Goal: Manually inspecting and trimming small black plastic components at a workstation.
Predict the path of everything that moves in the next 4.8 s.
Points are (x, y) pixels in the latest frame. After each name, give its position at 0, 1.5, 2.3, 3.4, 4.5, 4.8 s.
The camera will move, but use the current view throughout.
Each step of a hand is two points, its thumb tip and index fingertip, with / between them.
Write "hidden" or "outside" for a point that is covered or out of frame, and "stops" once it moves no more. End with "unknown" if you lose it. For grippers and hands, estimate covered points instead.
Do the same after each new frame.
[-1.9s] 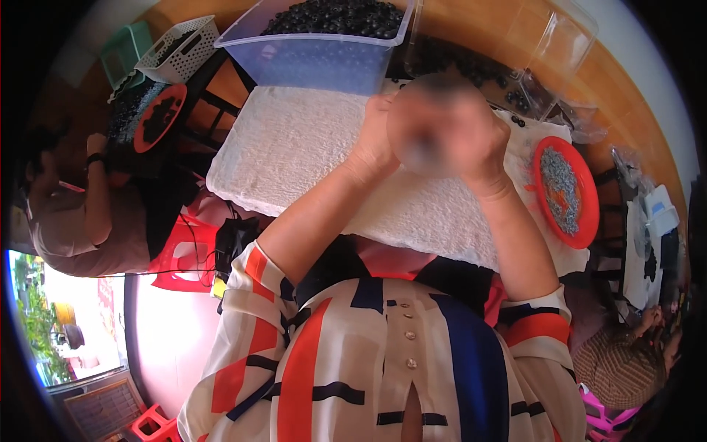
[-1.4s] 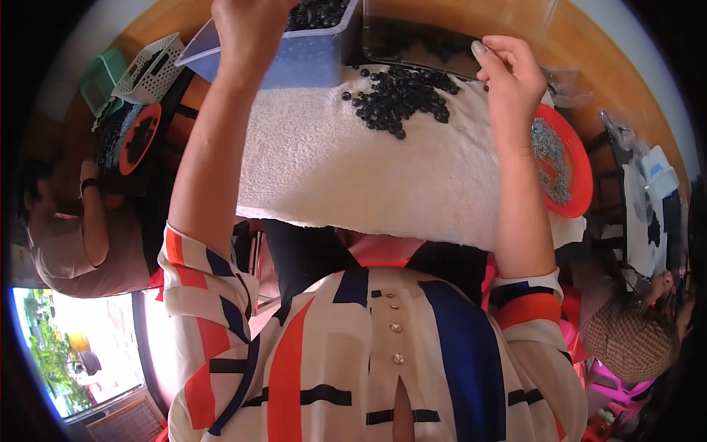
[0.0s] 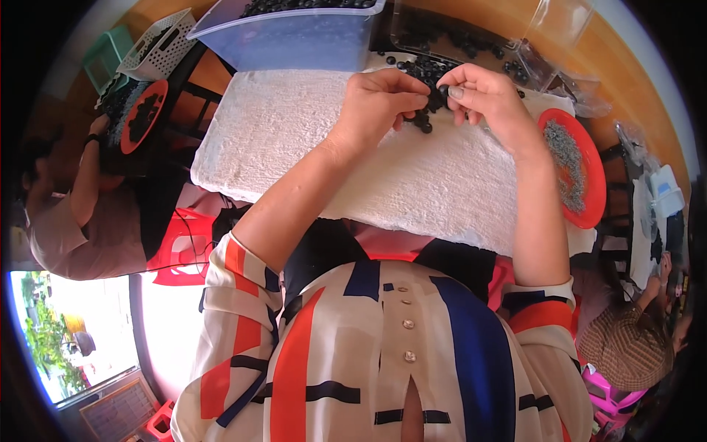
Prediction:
small black plastic cord lock: (435, 96) (417, 74) (421, 80) (424, 79) (408, 72) (378, 50)
left hand: (422, 101)/(424, 96) (411, 78)/(412, 68) (416, 83)/(420, 72) (413, 79)/(415, 74) (397, 72)/(405, 66) (371, 51)/(378, 48)
right hand: (453, 92)/(441, 89) (503, 78)/(497, 73) (481, 106)/(478, 101) (439, 84)/(433, 72) (468, 98)/(467, 89) (384, 103)/(371, 95)

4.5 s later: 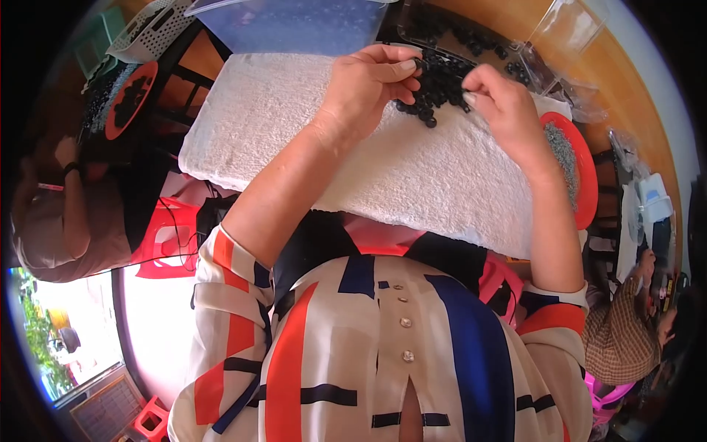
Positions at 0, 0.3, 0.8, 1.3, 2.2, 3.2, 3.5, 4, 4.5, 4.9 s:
small black plastic cord lock: (418, 64) (390, 39) (378, 32) (398, 43) (417, 53) stops
left hand: (407, 63)/(415, 58) (382, 40)/(388, 37) (368, 33)/(377, 31) (385, 40)/(390, 34) (404, 52)/(410, 47) (407, 54)/(412, 51) stops
right hand: (476, 95)/(475, 87) (393, 94)/(381, 84) (380, 90)/(377, 85) (407, 67)/(402, 58) (431, 49)/(422, 40) stops

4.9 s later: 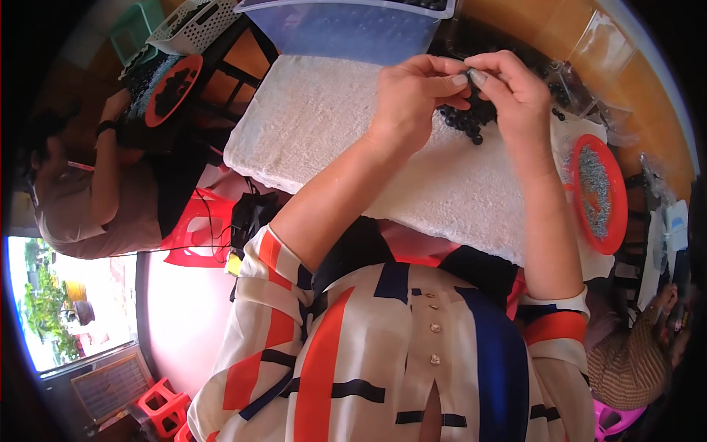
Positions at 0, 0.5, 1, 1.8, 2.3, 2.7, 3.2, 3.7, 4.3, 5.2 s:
right hand: (480, 74)/(473, 64) (478, 72)/(470, 64) (477, 76)/(470, 64) (482, 79)/(476, 64) (475, 88)/(470, 68) (482, 76)/(477, 68) (483, 83)/(480, 73) (486, 83)/(483, 72) (475, 90)/(477, 72) (484, 78)/(478, 68)

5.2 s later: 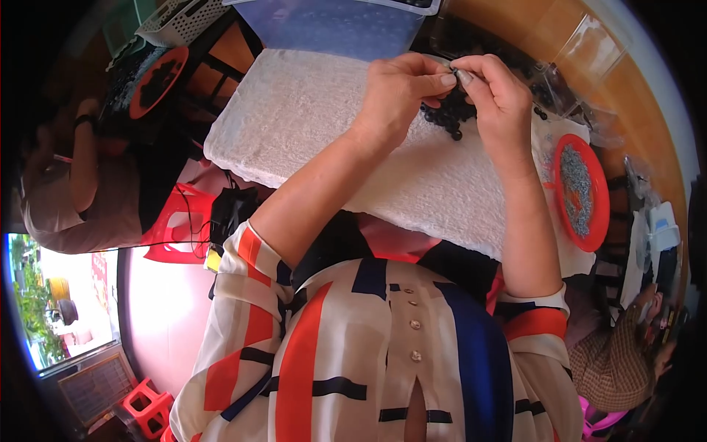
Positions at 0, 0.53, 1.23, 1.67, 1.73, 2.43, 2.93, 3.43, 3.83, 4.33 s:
left hand: (449, 75)/(449, 77) (450, 77)/(447, 82) (443, 72)/(444, 77) (437, 65)/(441, 70) (436, 65)/(440, 70) (443, 75)/(447, 74) (440, 71)/(450, 77) (442, 72)/(444, 69) (448, 73)/(450, 73) outside
right hand: (466, 74)/(461, 64) (468, 75)/(465, 67) (460, 73)/(458, 65) (448, 83)/(456, 66) (449, 84)/(456, 67) (454, 84)/(459, 68) (461, 84)/(465, 72) (458, 82)/(456, 65) (466, 76)/(462, 67) (562, 136)/(562, 129)

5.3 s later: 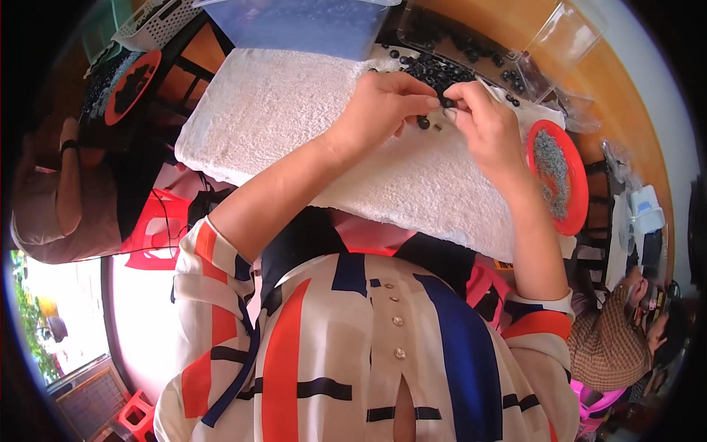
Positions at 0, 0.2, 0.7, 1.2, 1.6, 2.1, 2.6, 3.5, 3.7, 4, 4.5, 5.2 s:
small black plastic cord lock: (445, 102) (441, 106) (434, 102) (432, 101) (434, 100) (423, 101) (422, 102) (421, 101) (426, 101) (423, 102) (424, 98) (420, 85)
left hand: (429, 107)/(428, 105) (434, 102)/(432, 106) (419, 97)/(432, 97) (419, 96)/(429, 99) (422, 95)/(433, 99) (416, 98)/(427, 99) (415, 98)/(426, 96) (411, 99)/(424, 95) (417, 99)/(428, 96) (418, 100)/(428, 98) (416, 96)/(426, 94) (405, 84)/(416, 82)
right hand: (460, 111)/(455, 97) (451, 111)/(440, 96) (455, 110)/(445, 93) (446, 108)/(440, 92) (449, 107)/(444, 92) (533, 135)/(528, 126) (513, 127)/(509, 120) (518, 152)/(512, 148) (511, 141)/(506, 138) (502, 139)/(495, 132) (502, 144)/(496, 139) (431, 86)/(423, 74)

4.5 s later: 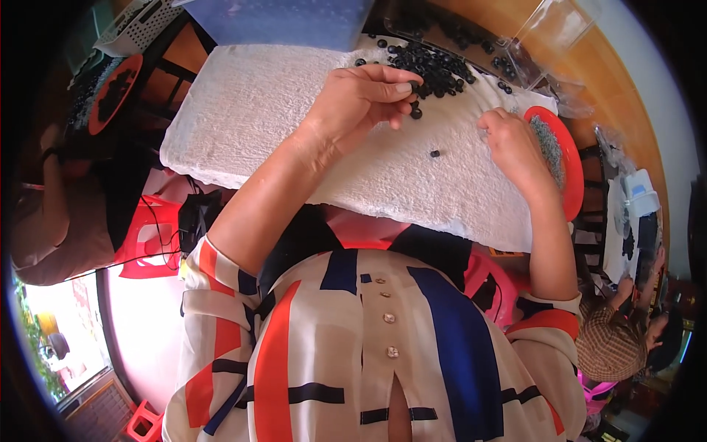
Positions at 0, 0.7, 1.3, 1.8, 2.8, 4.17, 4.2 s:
small black plastic cord lock: (414, 86) (409, 73) (403, 66) (402, 65) (359, 35) (392, 54) (391, 53)
left hand: (406, 84)/(416, 83) (393, 73)/(405, 71) (386, 63)/(398, 67) (387, 65)/(399, 66) (348, 38)/(357, 39) (379, 54)/(384, 51) (379, 54)/(384, 51)
right hand: (495, 131)/(488, 126) (421, 74)/(412, 62) (435, 82)/(426, 70) (451, 153)/(444, 142) (353, 84)/(349, 82) (404, 51)/(402, 42) (405, 51)/(402, 42)

